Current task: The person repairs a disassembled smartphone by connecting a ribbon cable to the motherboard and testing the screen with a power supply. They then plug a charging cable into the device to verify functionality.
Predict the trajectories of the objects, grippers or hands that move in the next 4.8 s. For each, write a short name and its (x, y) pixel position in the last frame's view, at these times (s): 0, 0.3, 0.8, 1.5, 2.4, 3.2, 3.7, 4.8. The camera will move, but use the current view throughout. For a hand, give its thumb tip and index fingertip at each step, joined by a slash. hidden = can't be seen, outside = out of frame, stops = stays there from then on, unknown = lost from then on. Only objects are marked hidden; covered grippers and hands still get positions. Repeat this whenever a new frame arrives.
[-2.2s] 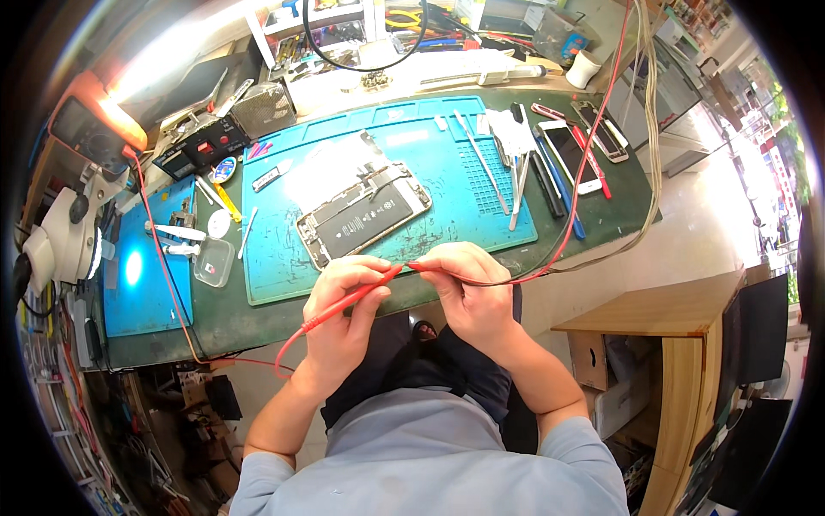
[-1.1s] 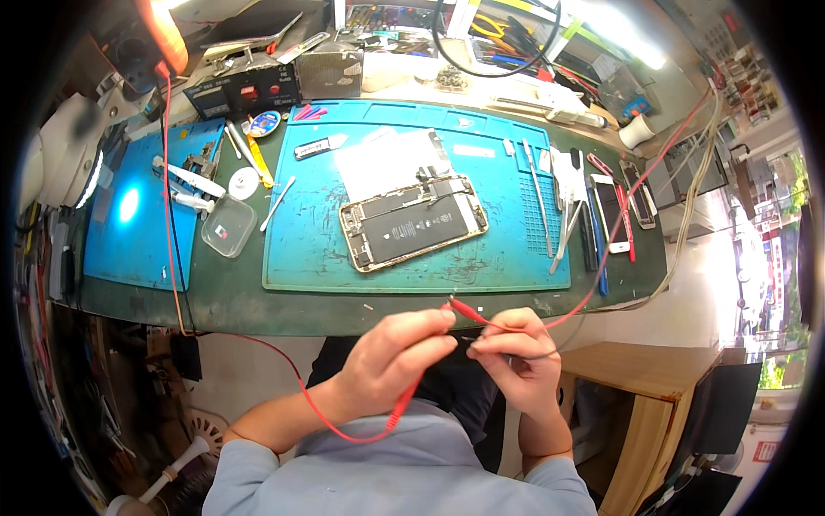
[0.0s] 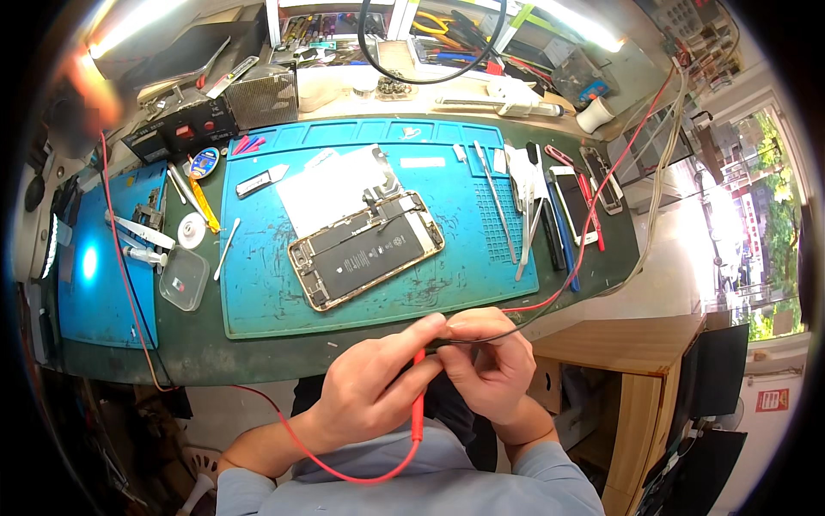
red multimeter probe: (418, 397) (412, 386) (491, 371) (525, 351) (495, 318) (500, 298) (491, 287) (509, 321)
red alligator clip lead: (461, 313) (481, 309) (518, 301) (494, 269) (486, 248) (487, 234) (467, 221) (493, 248)
black alligator clip lead: (436, 343) (427, 323) (427, 310) (467, 301) (464, 282) (464, 257) (448, 251) (438, 249)
left hand: (422, 365)/(429, 355) (427, 352)/(429, 328) (441, 357)/(437, 312) (381, 479)/(405, 470) (300, 224)/(295, 166) (304, 229)/(292, 147) (306, 211)/(299, 134) (304, 211)/(304, 173)
right hand: (439, 344)/(445, 322) (441, 345)/(451, 321) (467, 321)/(482, 314) (481, 294)/(484, 285) (462, 291)/(462, 272) (464, 267)/(466, 250) (445, 259)/(450, 247) (472, 287)/(468, 269)

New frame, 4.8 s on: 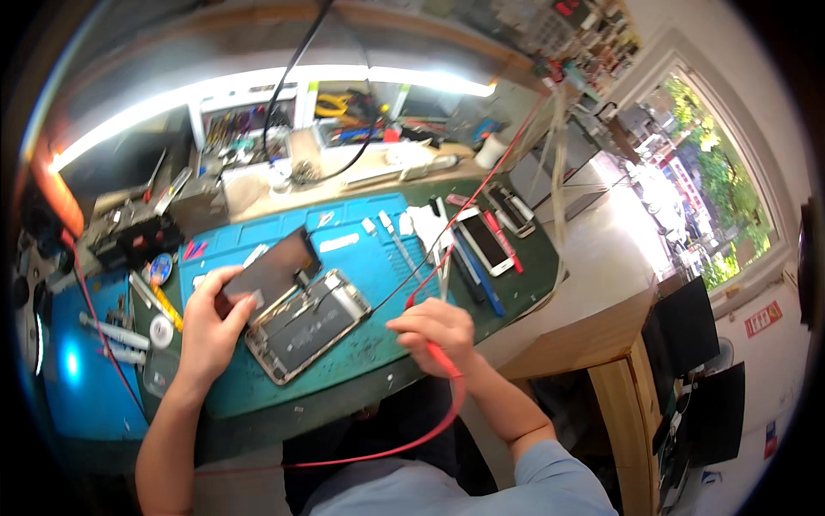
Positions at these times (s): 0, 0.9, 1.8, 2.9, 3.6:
red multimeter probe: (441, 357) (368, 318) (375, 320) (360, 328) (373, 328)
red alligator clip lead: (411, 302) (321, 303) (329, 308) hidden (329, 313)
smartphone screen panel: (269, 275) (281, 274) (284, 292) stops
left hand: (253, 302)/(246, 268) (262, 317)/(258, 271) (263, 342)/(264, 294) (260, 340)/(259, 281) (262, 338)/(264, 280)
right hand: (400, 337)/(396, 324) (322, 313)/(326, 307) (332, 317)/(338, 315) stops

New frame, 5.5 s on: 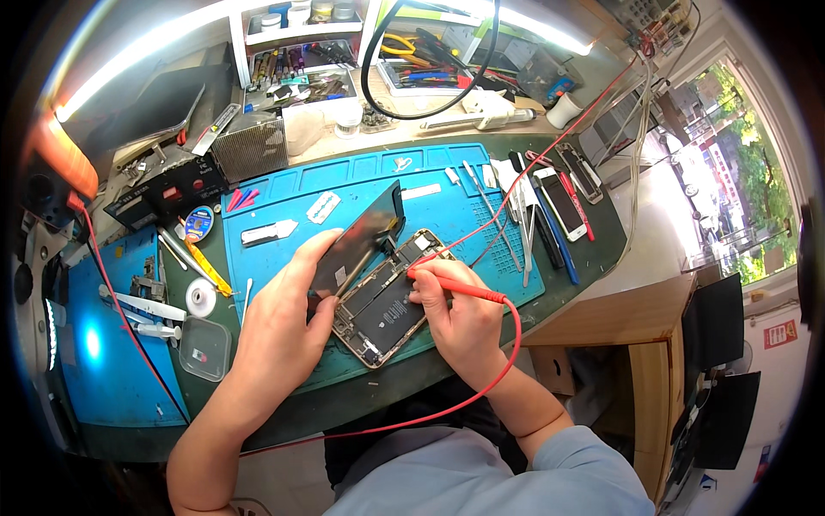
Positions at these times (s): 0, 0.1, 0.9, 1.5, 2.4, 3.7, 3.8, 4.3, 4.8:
red multimeter probe: (464, 288) (464, 286) (539, 325) (508, 309) (473, 284) (448, 287) (445, 285) (453, 286) (471, 284)
red alligator clip lead: (412, 270) (412, 270) (495, 277) (449, 274) (415, 269) hidden hidden hidden (415, 271)
right hand: (415, 275)/(422, 274) (415, 275)/(422, 274) (531, 308)/(509, 296) (470, 300)/(456, 286) (416, 272)/(421, 272) (405, 274)/(418, 276) (406, 273)/(418, 274) (406, 272)/(417, 274) (417, 270)/(422, 274)

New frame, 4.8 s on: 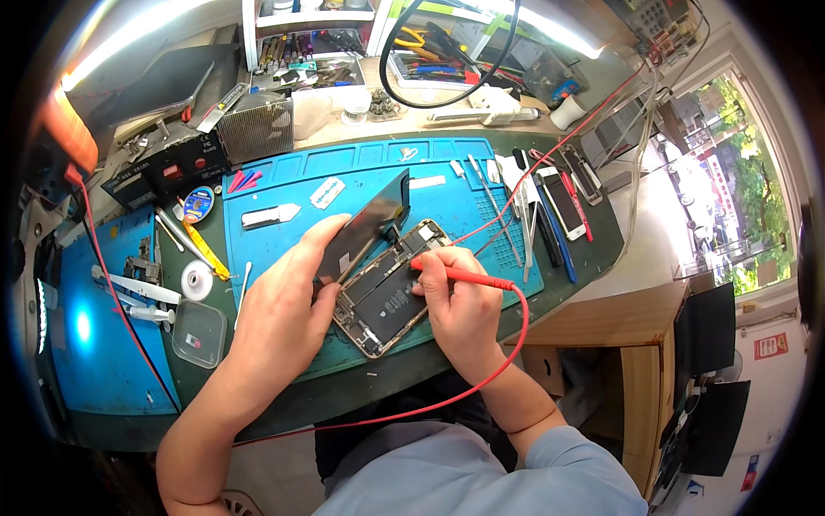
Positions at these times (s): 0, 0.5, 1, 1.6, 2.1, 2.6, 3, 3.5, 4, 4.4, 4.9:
red multimeter probe: (473, 277) (471, 277) (469, 278) (456, 280) (454, 279) (504, 326) (475, 335) (517, 307) stops
red alligator clip lead: (418, 262) (416, 261) (414, 262) hidden hidden (448, 282) (488, 256) (533, 226) (533, 226) (533, 226) hidden
left hand: (327, 288)/(340, 220) (326, 288)/(338, 220) (325, 288)/(337, 221) (327, 288)/(340, 218) (326, 289)/(338, 219) (325, 288)/(338, 218) (327, 287)/(337, 216) (326, 285)/(337, 216) (327, 286)/(336, 215) (322, 282)/(334, 216) (315, 271)/(332, 215)
right hand: (420, 261)/(424, 265) (418, 261)/(424, 266) (416, 262)/(424, 266) (412, 263)/(421, 266) (410, 264)/(421, 268) (458, 295)/(452, 298) (488, 298)/(473, 274) (488, 273)/(470, 260) (491, 267)/(477, 259) (476, 280)/(476, 267) (482, 265)/(480, 250)

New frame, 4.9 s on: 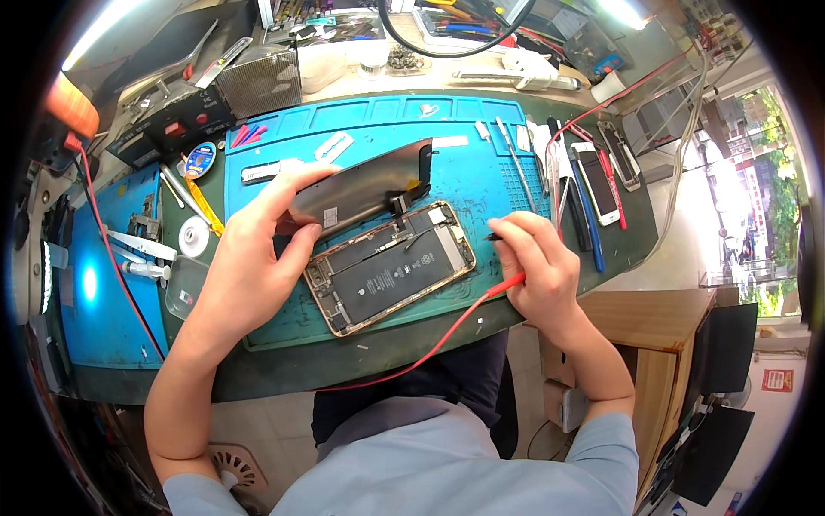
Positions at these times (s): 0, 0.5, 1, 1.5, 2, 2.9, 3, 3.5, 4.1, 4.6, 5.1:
left hand: (313, 231)/(333, 171) (313, 228)/(333, 170) (307, 229)/(323, 179) (297, 216)/(300, 161) (385, 306)/(411, 244) (363, 282)/(377, 206) (362, 281)/(377, 204) (352, 279)/(377, 202) (337, 279)/(394, 214) (352, 276)/(387, 216) (357, 277)/(402, 228)
right hand: (502, 240)/(500, 223) (536, 282)/(506, 245) (442, 170)/(431, 124) (426, 169)/(408, 148) (428, 166)/(421, 150) stops

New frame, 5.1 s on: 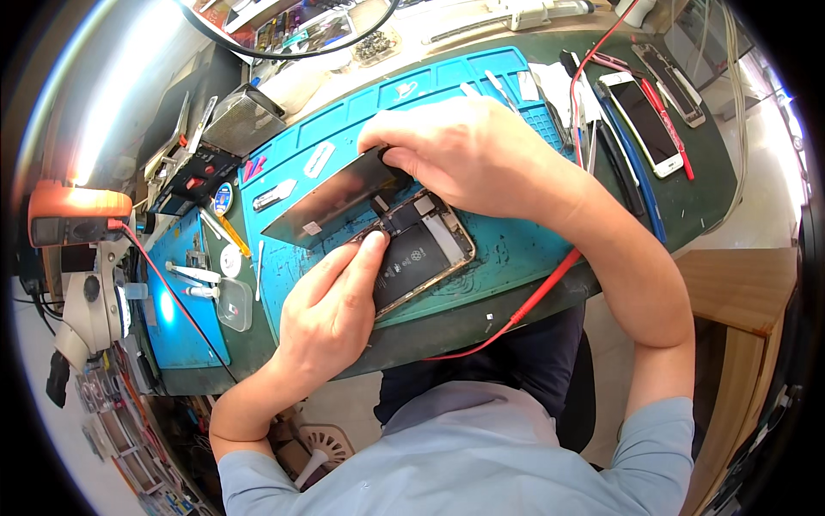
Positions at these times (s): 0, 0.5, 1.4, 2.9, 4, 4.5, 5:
left hand: (361, 278)/(377, 229) (412, 316)/(394, 243) (394, 306)/(377, 242) (305, 243)/(268, 186) (316, 233)/(309, 197) stops
right hand: (397, 162)/(382, 148) (394, 161)/(379, 146) (397, 162)/(382, 148) (415, 161)/(382, 144) (450, 269)/(436, 262) (427, 275)/(407, 268) (443, 255)/(416, 247)

